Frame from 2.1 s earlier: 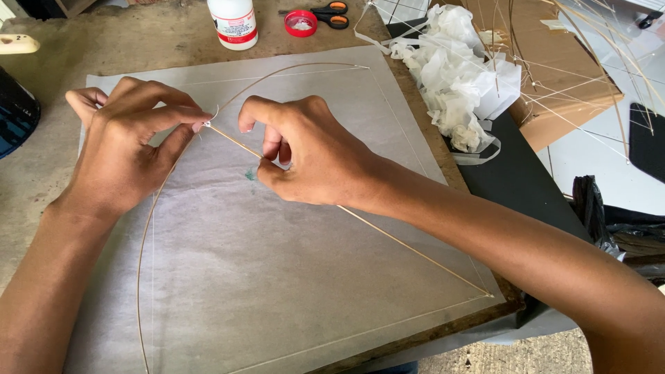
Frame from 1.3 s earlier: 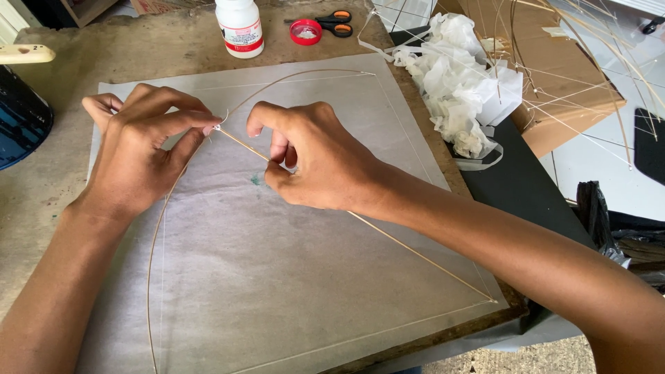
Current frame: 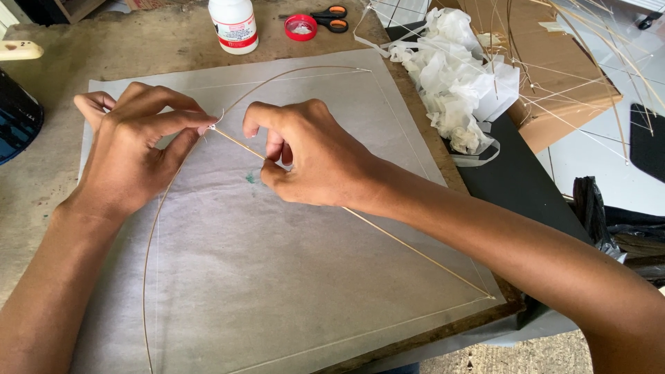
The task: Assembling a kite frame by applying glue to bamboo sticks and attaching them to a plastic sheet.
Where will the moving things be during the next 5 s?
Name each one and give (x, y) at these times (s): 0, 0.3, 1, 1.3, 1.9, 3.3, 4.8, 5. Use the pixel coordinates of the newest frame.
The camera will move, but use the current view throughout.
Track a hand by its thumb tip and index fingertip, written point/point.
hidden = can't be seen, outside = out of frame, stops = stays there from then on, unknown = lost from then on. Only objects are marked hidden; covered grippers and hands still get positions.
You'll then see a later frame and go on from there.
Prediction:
bamboo kite frame with string: (257, 155) (257, 155) (258, 154) (258, 154) (258, 159) (251, 163) (263, 170) (265, 174)
left hand: (203, 125)/(213, 131) (202, 125)/(213, 129) (203, 124)/(213, 131) (204, 125)/(215, 129) (204, 131)/(217, 134) (189, 150)/(217, 147) (206, 156)/(215, 153) (206, 155)/(216, 151)
right hand: (267, 166)/(252, 144) (267, 166)/(254, 144) (268, 166)/(254, 144) (269, 165)/(255, 145) (269, 171)/(253, 158) (275, 176)/(263, 175) (273, 179)/(250, 171) (278, 178)/(243, 168)

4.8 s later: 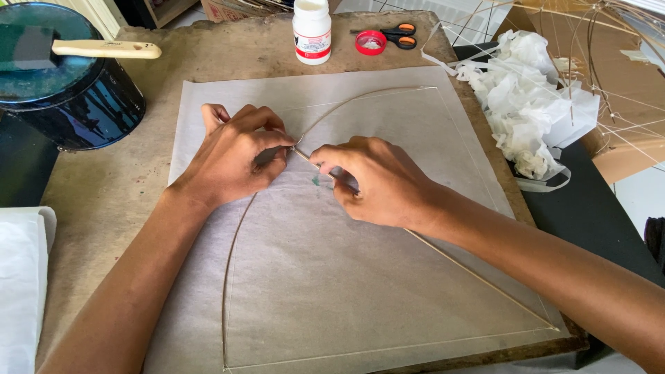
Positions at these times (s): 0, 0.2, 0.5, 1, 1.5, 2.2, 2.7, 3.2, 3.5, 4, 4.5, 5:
bamboo kite frame with string: (328, 173) (330, 177) (332, 177) (338, 182) (335, 181) (351, 190) (361, 195) (381, 207) (398, 220) (407, 226) (421, 235) (426, 234)
left hand: (279, 155)/(286, 153) (279, 154)/(288, 151) (276, 152)/(296, 150) (276, 160)/(295, 158) (274, 165)/(295, 160) (294, 198)/(332, 180) (303, 204)/(341, 182) (321, 216)/(359, 198) (338, 239)/(377, 229) (343, 242)/(380, 236) (350, 242)/(383, 242) (352, 243)/(387, 238)
right hand: (338, 182)/(319, 173) (344, 182)/(314, 170) (350, 185)/(310, 161) (359, 207)/(310, 158) (391, 216)/(334, 168) (396, 222)/(339, 177) (429, 245)/(378, 206) (451, 265)/(404, 221) (456, 271)/(409, 216) (467, 257)/(416, 206) (482, 269)/(435, 205) (510, 300)/(449, 207)

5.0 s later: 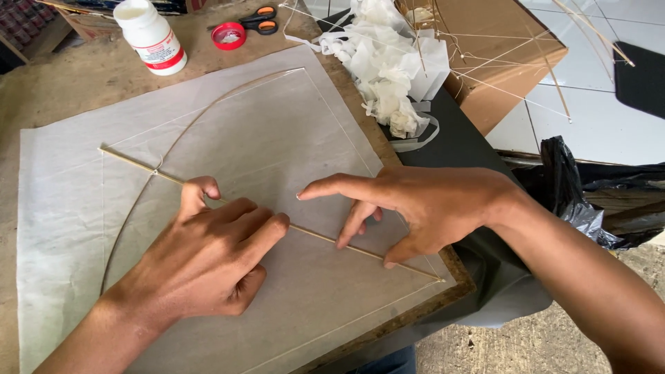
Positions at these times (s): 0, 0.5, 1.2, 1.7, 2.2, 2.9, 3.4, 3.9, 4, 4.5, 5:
bamboo kite frame with string: (294, 226) (246, 207) (246, 207) (253, 208) (248, 203) (248, 205) (242, 209) stops
left hand: (230, 257)/(261, 241) (255, 264)/(281, 249) (253, 266)/(280, 252) (267, 267)/(298, 242) (310, 291)/(336, 279) (324, 294)/(344, 278) (330, 304)/(347, 292) (351, 313)/(376, 301) (359, 318)/(389, 299) (354, 331)/(390, 309) (369, 330)/(406, 308)
right hand: (378, 270)/(304, 195) (401, 264)/(309, 197) (429, 270)/(314, 195) (440, 259)/(318, 201) (443, 261)/(315, 209) (430, 278)/(327, 206) (429, 279)/(334, 187) (429, 294)/(336, 194) (433, 288)/(337, 192) (433, 286)/(338, 204) (436, 286)/(340, 209)

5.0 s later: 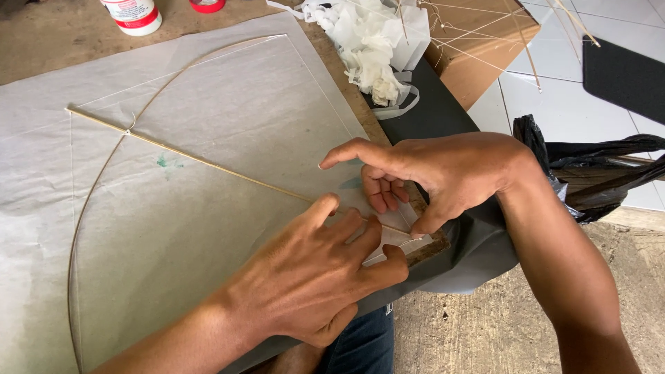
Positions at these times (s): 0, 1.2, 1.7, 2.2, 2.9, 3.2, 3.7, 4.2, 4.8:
bamboo kite frame with string: (224, 169) (208, 168) (204, 170) (163, 152) (151, 147) (143, 142) (139, 139) (143, 140) (104, 124)
left hand: (351, 283)/(387, 259) (283, 279)/(322, 250) (161, 219)/(181, 163) (80, 183)/(109, 130) (71, 181)/(99, 118) (38, 153)/(48, 90) (39, 128)/(52, 78) (47, 133)/(56, 79) (54, 131)/(63, 79)
right hand: (415, 241)/(323, 168) (368, 227)/(296, 149) (272, 189)/(230, 128) (206, 184)/(170, 155) (162, 161)/(109, 137) (149, 169)/(94, 134) (138, 171)/(86, 128) (146, 173)/(91, 134) (147, 183)/(84, 154)

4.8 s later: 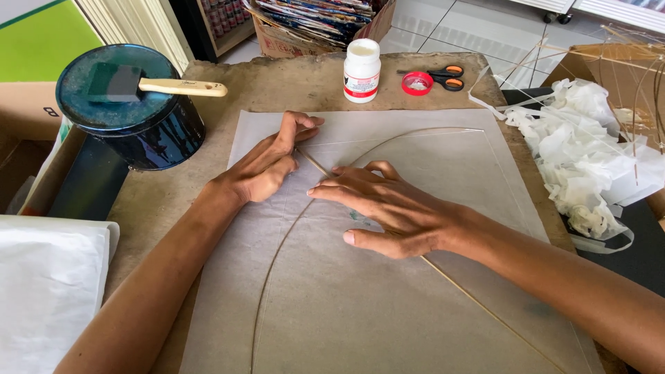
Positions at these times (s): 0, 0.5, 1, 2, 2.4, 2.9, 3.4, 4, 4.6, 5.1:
bamboo kite frame with string: (330, 175) (329, 175) (330, 177) (333, 179) (332, 179) (331, 180) (328, 176) (352, 199) (354, 201) (358, 203)
left hand: (289, 165)/(311, 130) (287, 165)/(310, 129) (289, 162)/(312, 127) (283, 164)/(308, 133) (275, 169)/(301, 140) (278, 172)/(301, 136) (280, 171)/(300, 139) (282, 172)/(297, 147) (289, 183)/(306, 157) (290, 185)/(309, 161)
right hand: (352, 238)/(312, 196) (351, 242)/(310, 197) (354, 241)/(309, 201) (355, 246)/(311, 204) (353, 246)/(310, 204) (351, 245)/(310, 203) (352, 245)/(310, 204) (355, 236)/(321, 171) (359, 237)/(320, 178) (368, 234)/(320, 178)

